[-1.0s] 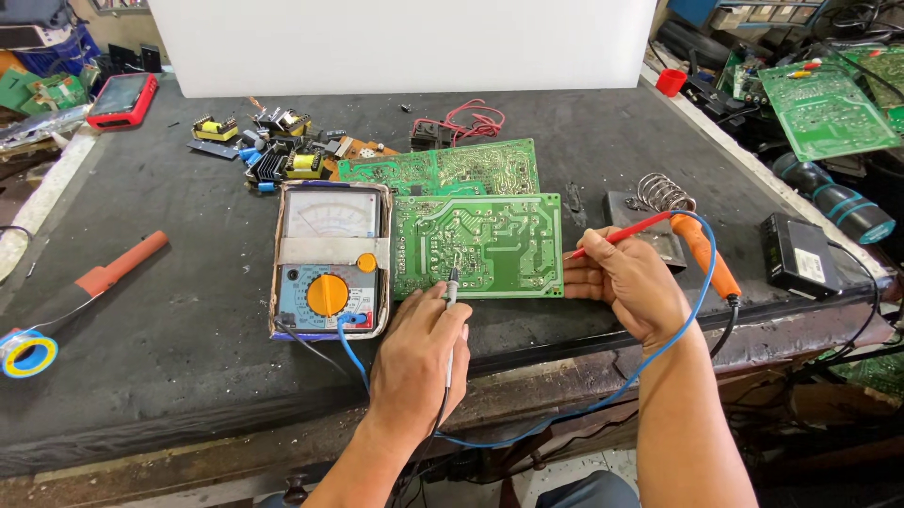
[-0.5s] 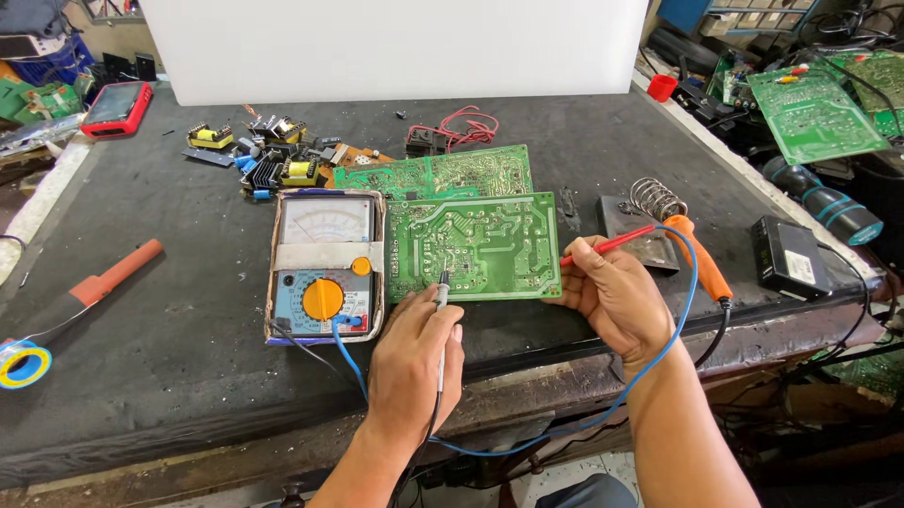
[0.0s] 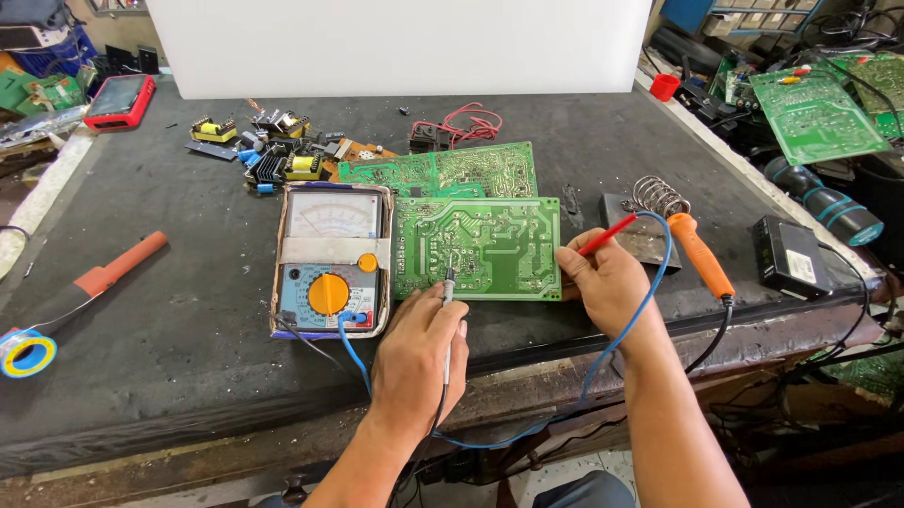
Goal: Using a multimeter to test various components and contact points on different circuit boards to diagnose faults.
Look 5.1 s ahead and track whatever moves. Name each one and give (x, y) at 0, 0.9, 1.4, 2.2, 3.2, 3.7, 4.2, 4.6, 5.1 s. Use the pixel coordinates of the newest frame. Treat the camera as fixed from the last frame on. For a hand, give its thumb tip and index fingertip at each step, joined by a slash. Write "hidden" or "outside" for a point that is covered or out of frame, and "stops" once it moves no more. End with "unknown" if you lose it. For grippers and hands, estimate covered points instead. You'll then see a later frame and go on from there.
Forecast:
red multimeter probe with blue lead: (606, 236) (579, 320) (707, 384) (591, 473) (554, 383) (609, 361) (541, 351) (544, 344) (551, 335)
gray multimeter probe with black lead: (448, 327) (436, 353) (438, 364) (498, 399) (544, 338) (644, 323) (569, 315) (575, 310) (584, 300)
left hand: (455, 326)/(466, 311) (458, 338)/(452, 339) (456, 339)/(436, 357) (474, 392)/(456, 382) (481, 356)/(471, 352) (465, 315)/(456, 327) (467, 304)/(475, 294) (462, 303)/(471, 293) (460, 287)/(467, 277)
right hand: (562, 250)/(567, 260) (538, 331)/(538, 328) (730, 400)/(684, 413) (562, 488)/(538, 453) (499, 399)/(491, 368) (542, 362)/(544, 332) (498, 356)/(495, 331) (486, 348)/(485, 324) (495, 326)/(508, 307)

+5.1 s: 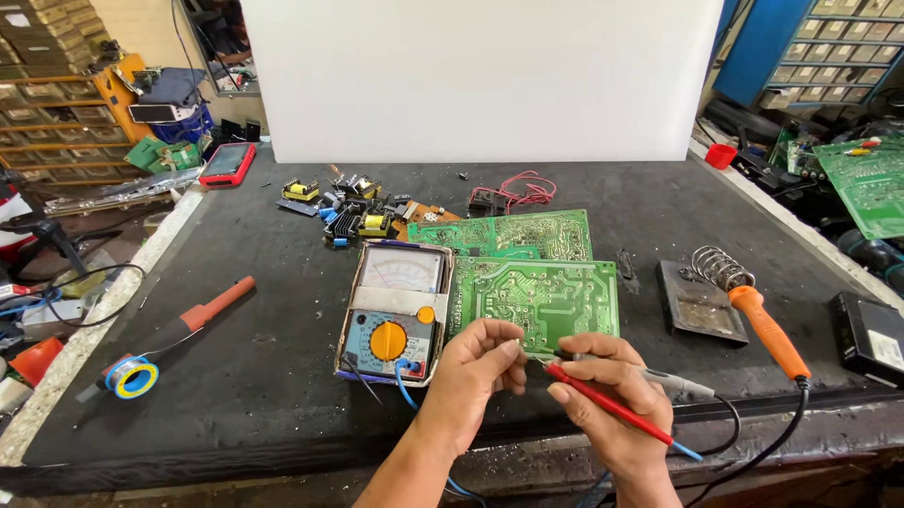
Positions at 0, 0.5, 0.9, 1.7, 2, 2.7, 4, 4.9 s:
red multimeter probe with blue lead: (610, 405) (590, 411) (584, 412) (582, 410) (601, 402) (594, 410) (593, 409) (616, 420)
gray multimeter probe with black lead: (644, 373) (621, 380) (614, 385) (611, 386) (628, 375) (624, 384) (622, 385) (630, 366)
left hand: (517, 349)/(524, 340) (521, 349)/(523, 342) (521, 351)/(521, 346) (524, 351)/(523, 340) (522, 349)/(531, 338) (528, 354)/(530, 332) (530, 360)/(534, 356) (391, 316)/(392, 310)
right hand: (553, 391)/(566, 373) (539, 398)/(546, 380) (532, 397)/(540, 379) (533, 396)/(541, 377) (553, 392)/(562, 374) (544, 393)/(557, 377) (541, 401)/(549, 382) (573, 417)/(574, 420)

